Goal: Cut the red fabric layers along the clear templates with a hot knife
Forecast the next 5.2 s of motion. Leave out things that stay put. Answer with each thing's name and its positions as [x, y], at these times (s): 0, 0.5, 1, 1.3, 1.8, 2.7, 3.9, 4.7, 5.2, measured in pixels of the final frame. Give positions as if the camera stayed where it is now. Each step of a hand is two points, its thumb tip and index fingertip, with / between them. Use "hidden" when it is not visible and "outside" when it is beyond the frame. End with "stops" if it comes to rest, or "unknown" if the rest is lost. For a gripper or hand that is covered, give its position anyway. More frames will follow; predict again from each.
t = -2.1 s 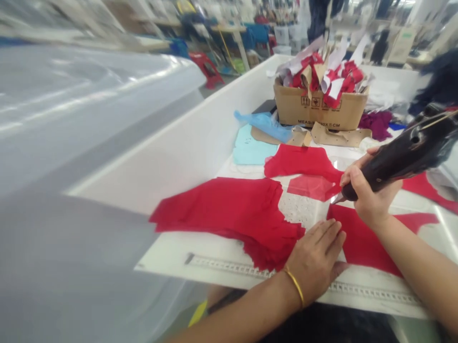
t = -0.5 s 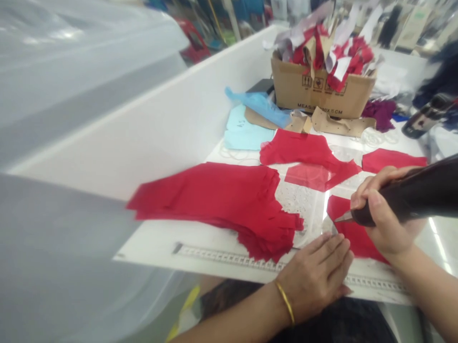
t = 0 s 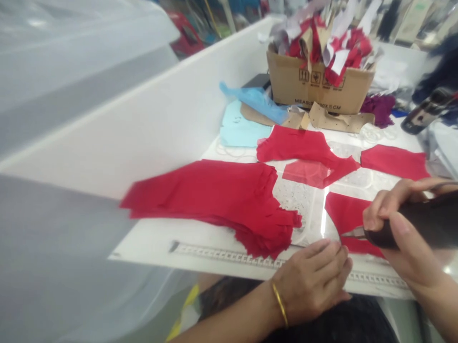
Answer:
black hot knife: [422, 219] [435, 211] [453, 157] [447, 155] [434, 159] outside outside outside outside
left hand: [356, 295]/[351, 263] [352, 278]/[351, 260] [348, 232]/[341, 206] [346, 232]/[339, 205] [348, 234]/[341, 203] [348, 231]/[342, 200] [365, 251]/[364, 223] [408, 250]/[411, 231] [403, 250]/[411, 233]
right hand: [386, 212]/[400, 203] [393, 196]/[416, 176] [400, 154]/[415, 143] [396, 155]/[416, 143] [384, 157]/[400, 150] [426, 165]/[454, 154] outside outside outside

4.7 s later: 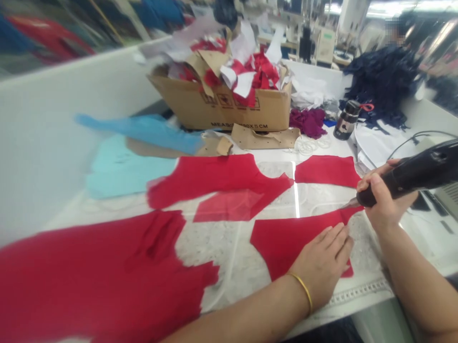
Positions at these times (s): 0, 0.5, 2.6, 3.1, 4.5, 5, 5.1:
black hot knife: [409, 174] [416, 178] hidden hidden [420, 165] stops
red fabric panel: [301, 240] [301, 240] [178, 247] [95, 276] [4, 285] stops
red fabric panel: [327, 171] [327, 171] hidden hidden [337, 173] [341, 175] [341, 175]
left hand: [350, 260]/[351, 238] [347, 261]/[351, 240] outside outside [291, 182]/[289, 188] [289, 181]/[292, 186] [287, 182]/[292, 186]
right hand: [371, 173]/[387, 165] [379, 172]/[397, 165] unknown

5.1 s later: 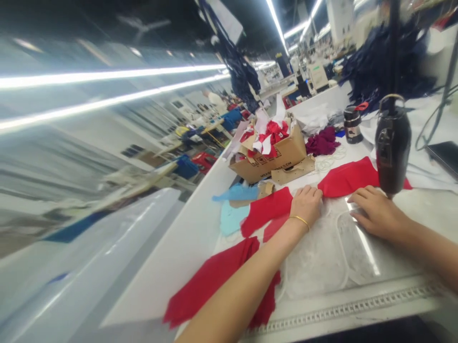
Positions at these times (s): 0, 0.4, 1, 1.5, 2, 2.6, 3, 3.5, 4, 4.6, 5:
red fabric panel: [351, 178] [349, 180] [329, 237] [332, 239] [323, 242] stops
sheer red mesh piece: [274, 228] [274, 228] [274, 228] [274, 228] [288, 220] [277, 222] [268, 223] [277, 227] [285, 232] [317, 240] [322, 239]
left hand: [312, 198]/[319, 200] [316, 203]/[322, 208] [267, 283]/[292, 258] [295, 277]/[309, 260] [280, 240]/[287, 236] [248, 223]/[257, 219] [249, 204]/[254, 210] [265, 205]/[266, 215] [264, 204]/[256, 222] [277, 250]/[282, 259] [287, 262]/[294, 271]
right hand: [353, 210]/[348, 206] [353, 208]/[349, 206] [355, 205]/[349, 209] [348, 220]/[346, 210] [326, 201]/[321, 197] [313, 205]/[311, 206] [294, 226]/[297, 222] [280, 224]/[286, 215] [310, 246]/[323, 232] [357, 224]/[359, 221] [371, 228]/[373, 225]

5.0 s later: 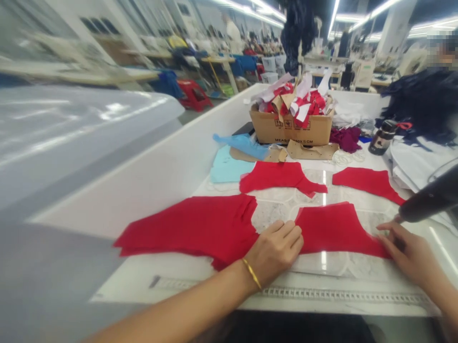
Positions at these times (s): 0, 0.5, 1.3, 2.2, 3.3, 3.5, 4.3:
black hot knife: [432, 198] [432, 198] [457, 193] outside [407, 164] [407, 165] [409, 171]
sheer red mesh piece: [329, 226] [328, 228] [320, 224] stops
left hand: [298, 233]/[296, 245] [289, 237]/[297, 234] [397, 325]/[394, 265] [404, 332]/[396, 270] [363, 276]/[354, 233] [364, 277]/[355, 233] [361, 296]/[354, 243]
right hand: [380, 233]/[377, 232] [383, 233]/[380, 235] [408, 199]/[417, 195] [430, 213]/[449, 210] [371, 163]/[388, 151] [370, 165]/[388, 152] [374, 168]/[389, 161]

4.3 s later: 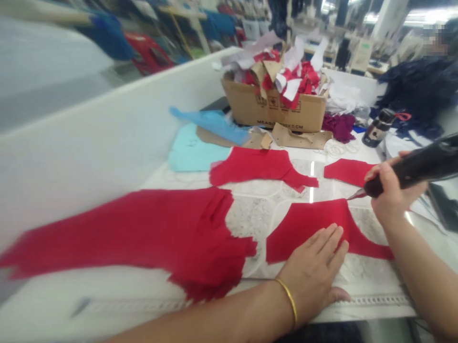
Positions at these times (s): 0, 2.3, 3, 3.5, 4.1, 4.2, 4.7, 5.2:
black hot knife: [414, 169] [331, 215] [349, 157] [344, 168] [343, 180] [342, 182] [356, 174] [371, 162]
right hand: [379, 164]/[397, 157] [260, 221]/[280, 194] [293, 165]/[314, 154] [284, 181]/[298, 169] [280, 194]/[297, 172] [277, 196]/[294, 174] [299, 179]/[317, 162] [323, 166]/[339, 155]

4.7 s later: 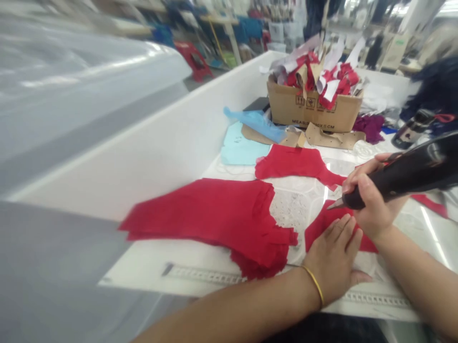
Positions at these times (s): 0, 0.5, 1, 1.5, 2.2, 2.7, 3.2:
black hot knife: [404, 174] [418, 162] [430, 164] [447, 167] [451, 185] [409, 232] [416, 233]
left hand: [374, 283]/[359, 231] [371, 271]/[356, 226] [372, 274]/[356, 225] [368, 265]/[356, 225] [338, 217]/[349, 200] [342, 223]/[351, 202] [333, 219]/[349, 203]
right hand: [355, 176]/[374, 161] [373, 164]/[388, 155] [388, 164]/[403, 156] [399, 164]/[415, 158] [412, 178]/[432, 169] [351, 230]/[368, 214] [379, 224]/[389, 203]

